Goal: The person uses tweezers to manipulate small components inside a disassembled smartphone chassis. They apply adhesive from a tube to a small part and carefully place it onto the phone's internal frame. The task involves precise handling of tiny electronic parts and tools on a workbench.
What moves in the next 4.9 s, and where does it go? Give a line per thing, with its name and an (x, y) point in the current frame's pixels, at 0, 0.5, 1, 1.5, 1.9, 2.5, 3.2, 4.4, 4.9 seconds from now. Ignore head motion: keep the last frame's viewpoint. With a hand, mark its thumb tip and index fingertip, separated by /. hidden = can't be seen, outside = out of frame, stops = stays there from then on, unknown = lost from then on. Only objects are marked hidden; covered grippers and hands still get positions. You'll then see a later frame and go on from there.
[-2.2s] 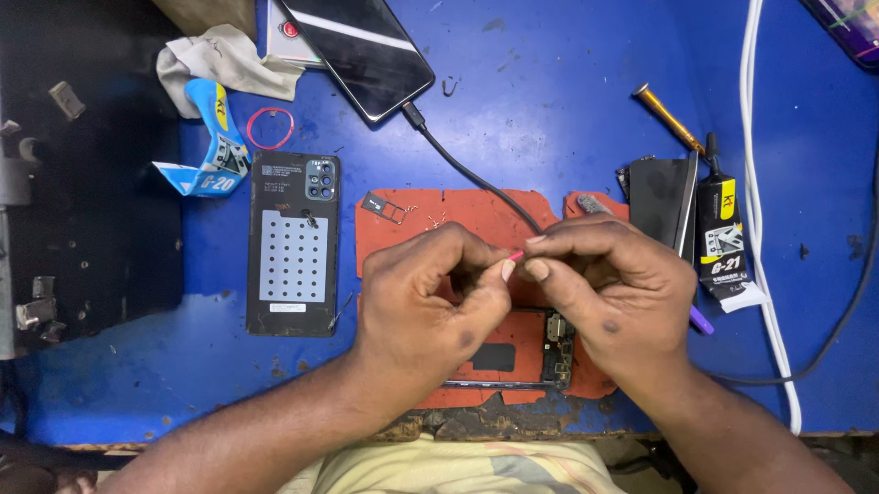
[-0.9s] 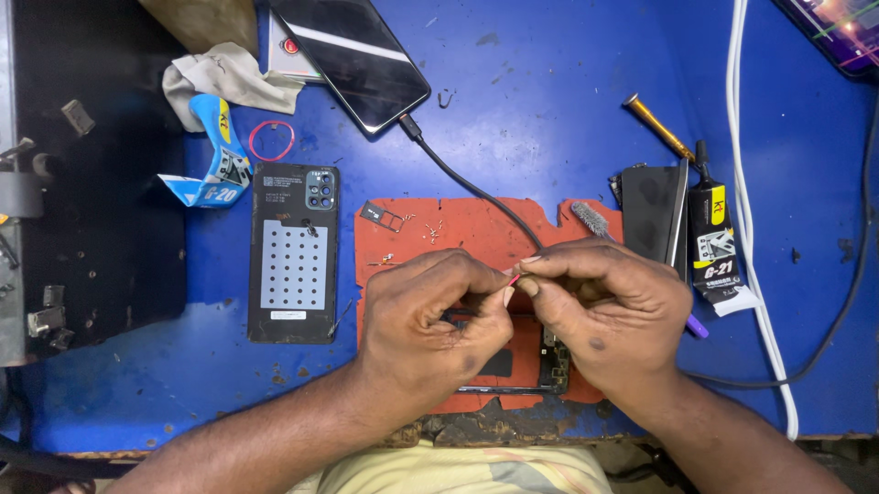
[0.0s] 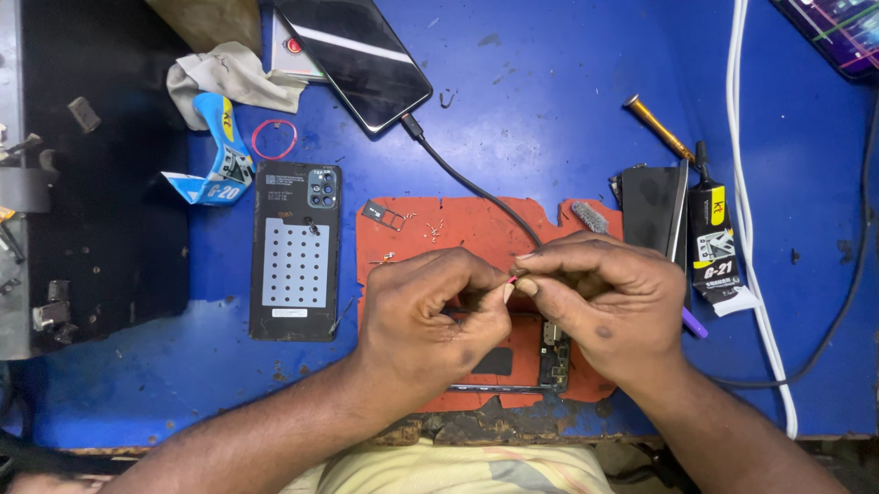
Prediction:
small red tape liner strip: (512, 280) (511, 282) (510, 285) (509, 275) (510, 272) (429, 222) (323, 212) (271, 350) (271, 350)
tiny black strip part: hidden hidden hidden (513, 274) (523, 277) (489, 294) (515, 291) hidden hidden
perforated steel tweezers: hidden hidden hidden hidden hidden hidden hidden (597, 278) (666, 250)
left hand: (498, 293)/(491, 290) (499, 296)/(492, 292) (496, 299)/(491, 296) (497, 293)/(494, 292) (498, 284)/(493, 289) (416, 226)/(410, 246) (301, 231)/(297, 244) (211, 376)/(231, 350) (393, 372)/(378, 373)
right hand: (535, 282)/(531, 260) (530, 285)/(528, 266) (532, 291)/(525, 270) (531, 280)/(524, 256) (533, 279)/(531, 257) (515, 310)/(498, 289) (531, 296)/(531, 281) (610, 306)/(623, 281) (624, 256)/(662, 246)

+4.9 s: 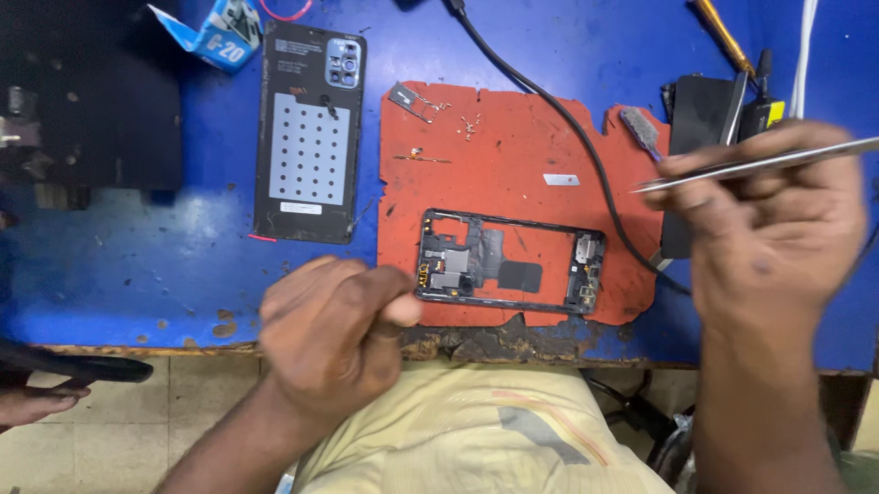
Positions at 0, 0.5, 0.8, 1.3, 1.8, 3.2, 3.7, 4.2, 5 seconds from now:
perforated steel tweezers: (755, 165) (655, 217) (637, 225) (630, 238) (635, 227) (636, 227) (633, 224) (650, 236) (615, 206)
left hand: (412, 281)/(398, 278) (423, 272)/(433, 249) (432, 279)/(447, 250) (434, 279)/(448, 250) (477, 301)/(478, 252) (492, 331)/(491, 245) (496, 324)/(489, 246) (493, 326)/(485, 249) (489, 331)/(485, 249)
right hand: (699, 171)/(751, 159) (587, 215)/(613, 198) (574, 219)/(598, 203) (573, 221)/(586, 215) (577, 218)/(595, 210) (575, 215)/(591, 209) (574, 218)/(594, 207) (575, 229)/(600, 216) (561, 234)/(570, 208)

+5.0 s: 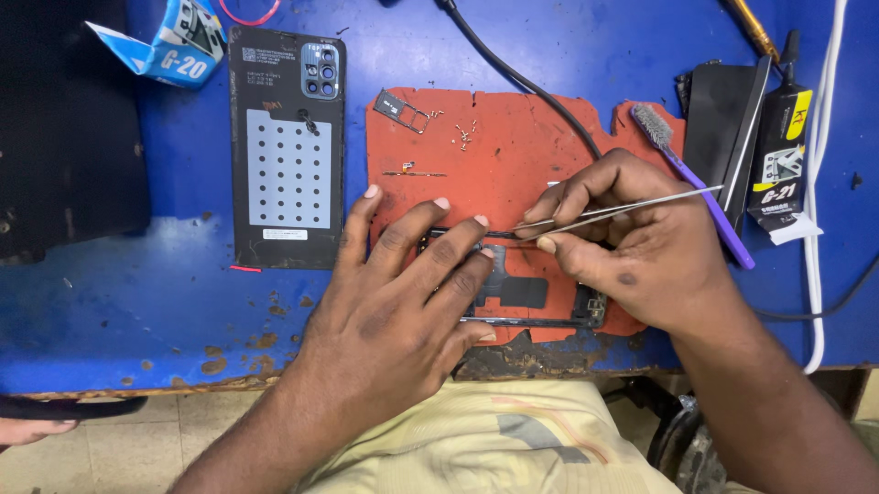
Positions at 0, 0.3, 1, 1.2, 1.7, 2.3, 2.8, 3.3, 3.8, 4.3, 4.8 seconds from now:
perforated steel tweezers: (618, 210) (621, 212) (610, 270) (620, 252) (606, 271) (675, 173) (736, 184) (678, 210) (696, 221) stops
black and yellow G-21 glue tube: (782, 161) (782, 161) (782, 161) (782, 161) (782, 161) (782, 161) (782, 161) (782, 161) (801, 157) (868, 154) (700, 200)
small black glue cap: (793, 44) (793, 44) (793, 44) (793, 44) (793, 44) (793, 44) (793, 44) (793, 44) (793, 44) (659, 112) (529, 179)
left hand: (489, 347)/(482, 261) (485, 345)/(481, 260) (488, 343)/(479, 257) (488, 339)/(483, 254) (489, 341)/(481, 254) (477, 308)/(485, 259) (544, 253)/(550, 237) (497, 185)/(498, 182) (501, 199)/(506, 190) (485, 167)/(525, 139) (552, 204)/(544, 170)
right hand: (562, 240)/(572, 214) (559, 241)/(572, 213) (538, 263)/(556, 249) (545, 254)/(562, 238) (534, 256)/(549, 247) (602, 214)/(626, 175) (644, 217)/(674, 175) (675, 259)/(696, 217) (777, 169)/(827, 141) (817, 179)/(874, 161) (714, 202)/(759, 179)

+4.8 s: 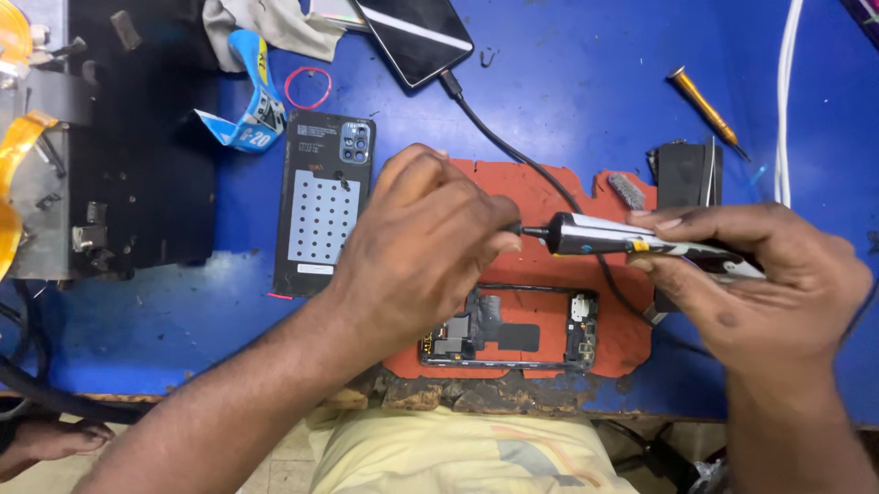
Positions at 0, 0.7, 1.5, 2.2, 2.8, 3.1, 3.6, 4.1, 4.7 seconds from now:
black and yellow G-21 glue tube: (646, 243) (672, 203) (644, 213) (613, 232) (605, 236) (604, 235) (606, 234) (674, 209) (681, 206)
small black glue cap: (514, 229) (442, 184) hidden hidden hidden hidden hidden hidden (437, 189)
left hand: (516, 244)/(507, 218) (433, 183)/(444, 182) (453, 285)/(482, 242) (450, 293)/(483, 239) (451, 294)/(484, 238) (452, 295)/(482, 241) (452, 296)/(482, 241) (451, 287)/(486, 242) (455, 204)/(482, 191)
right hand: (654, 243)/(685, 224) (698, 200)/(715, 180) (643, 207)/(678, 187) (613, 230)/(648, 212) (613, 233)/(639, 218) (614, 233)/(635, 218) (614, 234)/(638, 217) (678, 216)/(720, 203) (690, 210)/(721, 189)

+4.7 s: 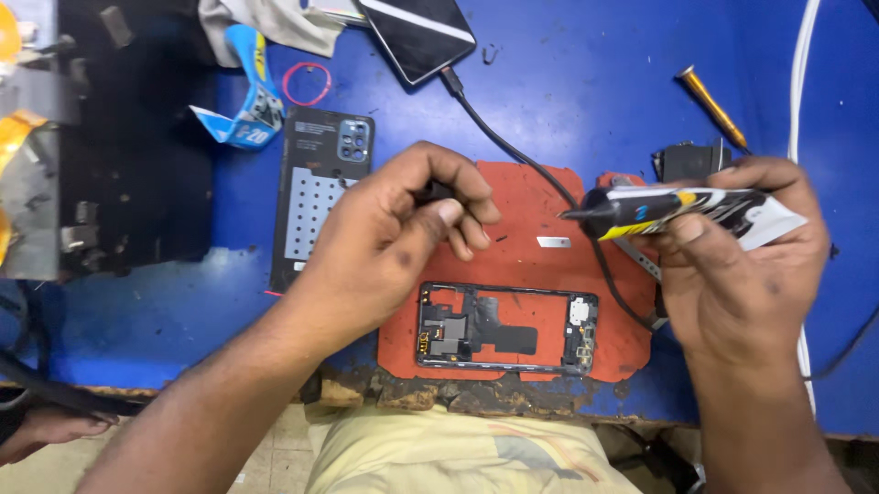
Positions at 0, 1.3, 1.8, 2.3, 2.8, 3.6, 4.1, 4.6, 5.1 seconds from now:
curved-tip steel tweezers: (705, 162) (705, 162) (705, 162) (705, 162) (705, 162) (705, 162) (705, 162) (705, 162) (747, 170)
black and yellow G-21 glue tube: (680, 213) (645, 209) (634, 204) (633, 201) (632, 201) (641, 220) (776, 169) (752, 201) (758, 189)
small black glue cap: (437, 192) (469, 210) (492, 211) (505, 214) (505, 213) (506, 214) (703, 77) (718, 121) (723, 111)
gold precision screwdriver: (713, 108) (713, 108) (713, 108) (713, 108) (713, 108) (713, 108) (713, 108) (713, 108) (728, 95)
left hand: (453, 206)/(480, 194) (455, 214)/(509, 151) (496, 226)/(498, 197) (497, 226)/(510, 200) (499, 225)/(507, 198) (501, 223)/(485, 210) (462, 178)/(448, 149) (434, 180)/(439, 178) (431, 222)/(456, 205)
right hand: (688, 217)/(720, 197) (651, 211)/(669, 182) (639, 205)/(656, 168) (637, 205)/(655, 166) (636, 204)/(653, 165) (635, 224)/(683, 200) (758, 190)/(822, 170) (757, 217)/(778, 209) (751, 206)/(769, 174)

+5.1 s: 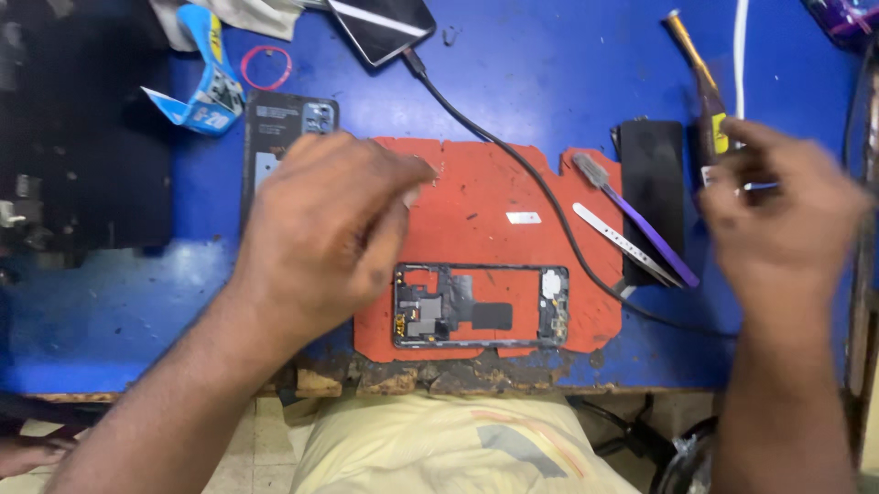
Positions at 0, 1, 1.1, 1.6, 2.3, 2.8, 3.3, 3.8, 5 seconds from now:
tiny black strip part: (471, 215) (466, 185) (467, 178) (470, 182) (462, 178) (480, 187) (489, 190) (465, 168) (470, 199)
curved-tip steel tweezers: (711, 123) (580, 198) (590, 197) (573, 308) (614, 200) (561, 192) (561, 174) (646, 119) (602, 232)
small black glue cap: (686, 67) (699, 36) stops
gold precision screwdriver: (689, 48) outside outside outside outside outside outside outside hidden
left hand: (397, 192)/(421, 172) (417, 197)/(430, 179) (429, 191)/(436, 175) (470, 221)/(462, 209) (461, 211)/(453, 199) (471, 215)/(465, 202) (480, 219)/(475, 203) (459, 206)/(453, 192) (464, 230)/(456, 219)
right hand: (719, 166)/(735, 132) (525, 212)/(545, 202) (529, 208)/(547, 196) (522, 260)/(547, 266) (573, 214)/(554, 199) (510, 225)/(506, 210) (523, 211)/(511, 214) (595, 175)/(581, 206) (527, 235)/(544, 229)

